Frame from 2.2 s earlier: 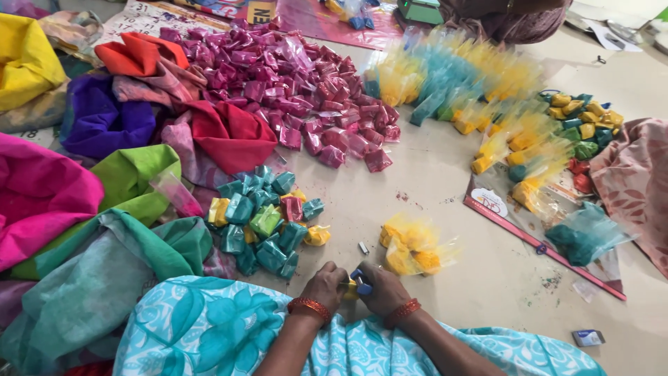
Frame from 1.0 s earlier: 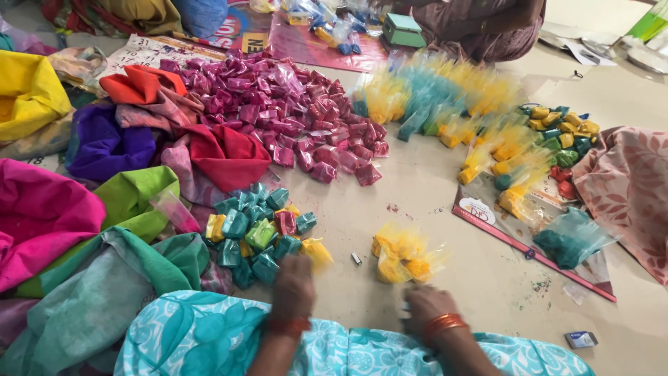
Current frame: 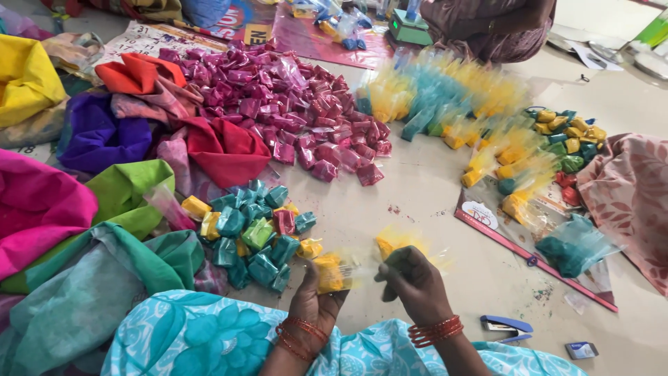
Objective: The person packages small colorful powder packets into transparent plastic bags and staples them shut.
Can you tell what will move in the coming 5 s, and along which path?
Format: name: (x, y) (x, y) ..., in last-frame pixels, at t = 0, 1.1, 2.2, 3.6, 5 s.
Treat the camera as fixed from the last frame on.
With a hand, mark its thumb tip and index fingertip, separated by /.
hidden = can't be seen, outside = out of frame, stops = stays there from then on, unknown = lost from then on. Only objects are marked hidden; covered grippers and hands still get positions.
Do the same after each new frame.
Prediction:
clear bag of yellow powder: (331, 273) (383, 280) (376, 299) (357, 297) (382, 317)
left hand: (311, 264)/(326, 256) (312, 274)/(332, 280) (318, 280)/(320, 277) (329, 274)/(339, 277) (368, 306)/(371, 301)
right hand: (383, 268)/(386, 266) (390, 276)/(390, 272) (382, 294)/(382, 284) (387, 294)/(384, 291) (387, 280)/(391, 273)

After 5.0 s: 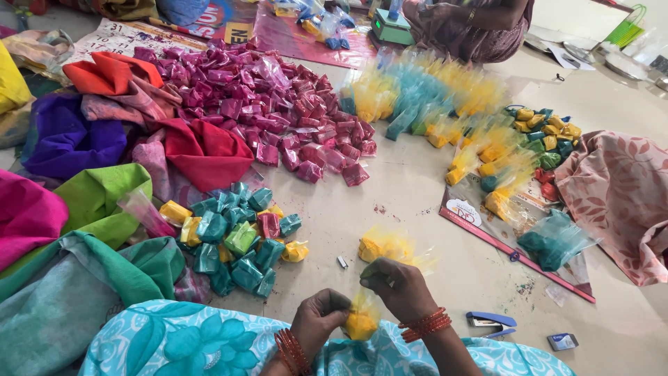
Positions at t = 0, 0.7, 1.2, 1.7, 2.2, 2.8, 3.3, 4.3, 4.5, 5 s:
clear bag of yellow powder: (360, 322) (362, 318) (356, 319) (347, 318) (335, 307) (334, 298) (342, 291) (332, 296) (327, 297) (325, 303)
left hand: (347, 311)/(349, 306) (353, 307)/(351, 305) (351, 294)/(355, 295) (338, 285)/(343, 285) (329, 280)/(331, 279) (341, 294)/(328, 281) (339, 297)/(332, 289) (331, 289)/(326, 282) (324, 286)/(321, 280) (321, 299)/(320, 289)
right hand: (364, 284)/(367, 277) (364, 278)/(369, 271) (369, 267)/(372, 253) (356, 283)/(360, 266) (343, 299)/(352, 279) (350, 291)/(349, 283) (362, 279)/(362, 276) (351, 287)/(352, 281) (339, 295)/(338, 287) (337, 300)/(340, 293)

